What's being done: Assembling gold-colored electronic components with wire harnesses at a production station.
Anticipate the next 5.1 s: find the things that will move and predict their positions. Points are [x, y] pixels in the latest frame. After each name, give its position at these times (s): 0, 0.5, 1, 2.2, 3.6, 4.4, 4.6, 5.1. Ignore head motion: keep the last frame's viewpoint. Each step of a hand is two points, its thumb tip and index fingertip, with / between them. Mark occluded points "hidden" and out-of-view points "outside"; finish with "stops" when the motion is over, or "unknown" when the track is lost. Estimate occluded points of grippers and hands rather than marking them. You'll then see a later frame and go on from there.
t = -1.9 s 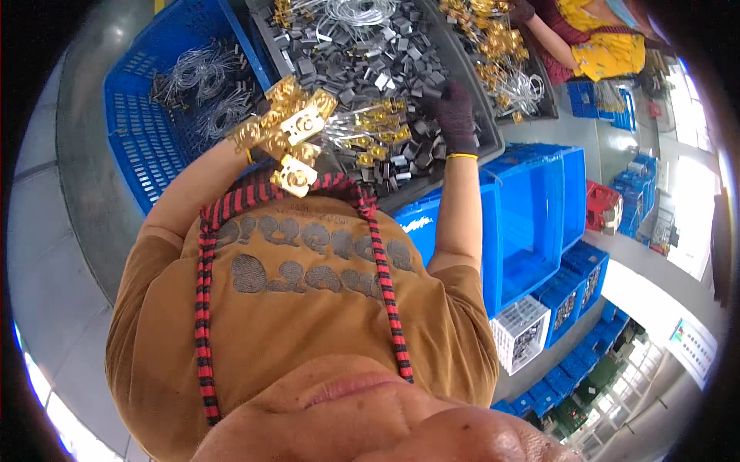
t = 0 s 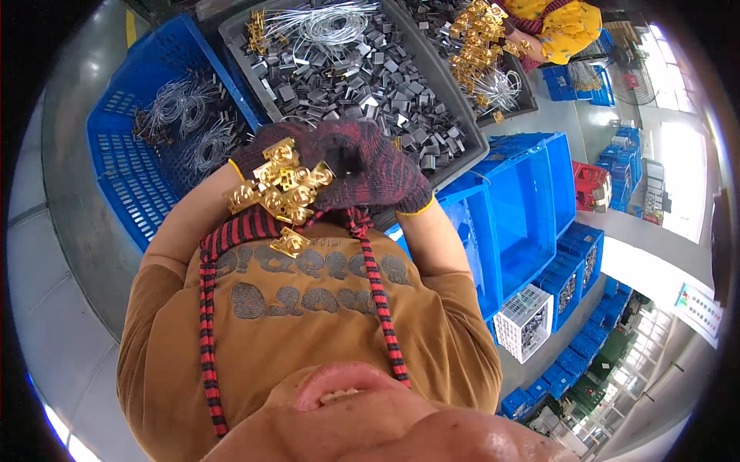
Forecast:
bundle of wires with gold metal terminals: [289, 185] [316, 169] [307, 161] [316, 154] [314, 170] [311, 149] [311, 153] [296, 161]
left hand: [324, 156]/[330, 149] [298, 156]/[307, 151] [270, 133]/[303, 134] [309, 147]/[329, 130] [289, 153]/[304, 148] [284, 125]/[306, 128] [284, 118]/[304, 114] [295, 127]/[313, 111]
right hand: [321, 210]/[306, 165] [401, 131]/[392, 129] [395, 110]/[405, 107] [371, 152]/[366, 121] [370, 116]/[377, 103] [411, 130]/[406, 110] [356, 156]/[350, 139] [327, 188]/[316, 148]

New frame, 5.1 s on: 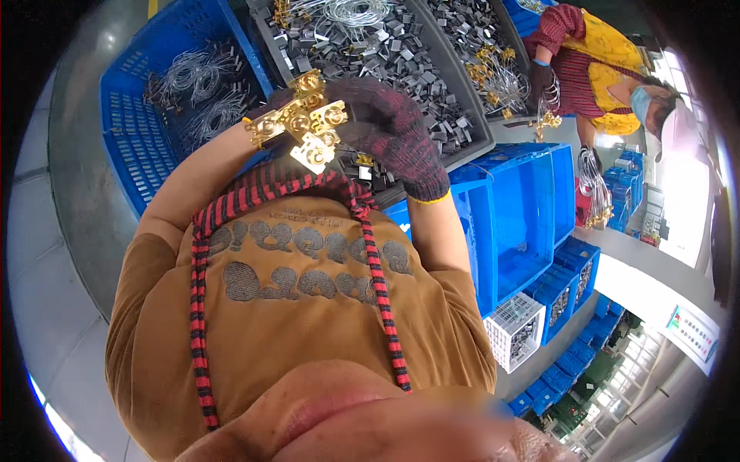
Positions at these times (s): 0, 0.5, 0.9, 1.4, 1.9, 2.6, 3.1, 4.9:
bundle of wires with gold metal terminals: [308, 121] [312, 127] [321, 132] [317, 125] [316, 105] [322, 97] [317, 90] [324, 119]
left hand: [309, 96]/[328, 83] [300, 115]/[313, 113] [312, 124]/[310, 119] [311, 114]/[320, 106] [311, 110]/[323, 100] [321, 124]/[334, 107] [340, 128]/[352, 103] [287, 90]/[313, 79]
right hand: [339, 137]/[334, 97] [391, 110]/[399, 101] [404, 85]/[412, 81] [413, 68]/[411, 60] [362, 109]/[362, 95] [372, 108]/[374, 93] [354, 98]/[357, 73] [432, 91]/[435, 93]

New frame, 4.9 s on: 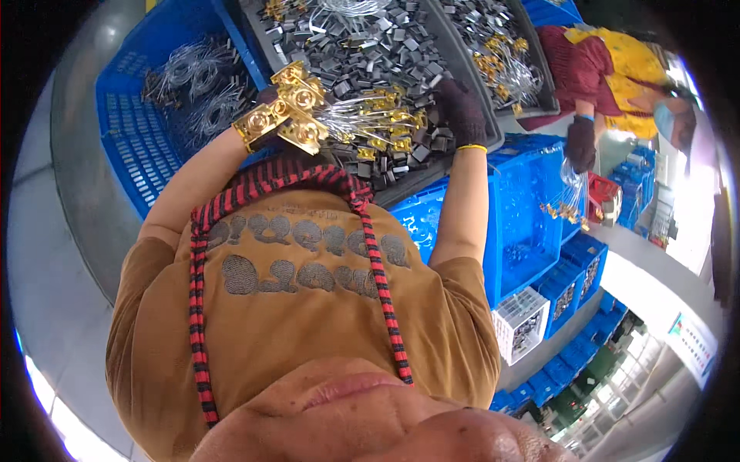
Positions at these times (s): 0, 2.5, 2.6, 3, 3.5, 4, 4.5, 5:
bundle of wires with gold metal terminals: [321, 115] [329, 116] [333, 116] [321, 117] [310, 112] [304, 132] [333, 125] [332, 120]
small gray rectangular cap: hidden hidden hidden [413, 79] [335, 106] hidden hidden hidden
left hand: [281, 87]/[309, 74] [308, 106]/[317, 96] [308, 103]/[318, 94] [300, 112]/[321, 100] [313, 116]/[318, 102] [321, 128]/[328, 107] [314, 125]/[318, 114] [300, 119]/[304, 110]
right hand: [438, 84]/[442, 86] [438, 77]/[442, 70] [445, 78]/[448, 71] [416, 81]/[415, 69] [351, 105]/[348, 87] [298, 136]/[302, 98] [430, 108]/[433, 99] [413, 68]/[415, 68]

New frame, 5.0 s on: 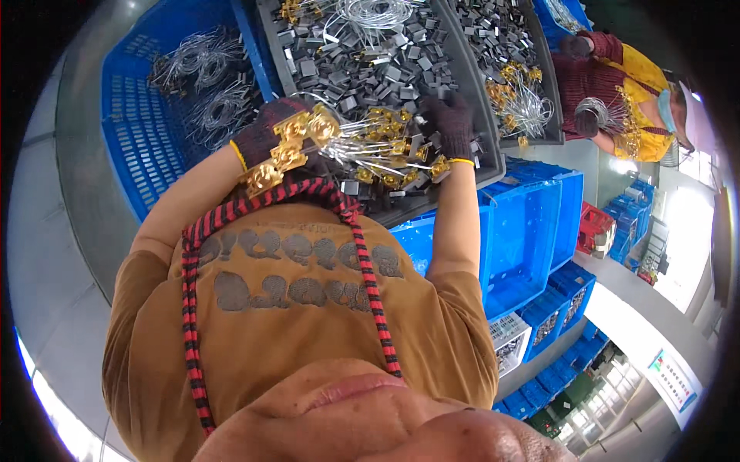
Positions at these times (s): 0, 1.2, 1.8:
bundle of wires with gold metal terminals: [333, 139] [312, 143] [327, 157]
small gray rectangular cap: hidden [340, 143] [405, 167]
left hand: [301, 134]/[307, 124] [321, 148]/[326, 130] [320, 151]/[322, 140]
right hand: [423, 92]/[425, 92] [324, 145]/[333, 112] [407, 169]/[415, 167]

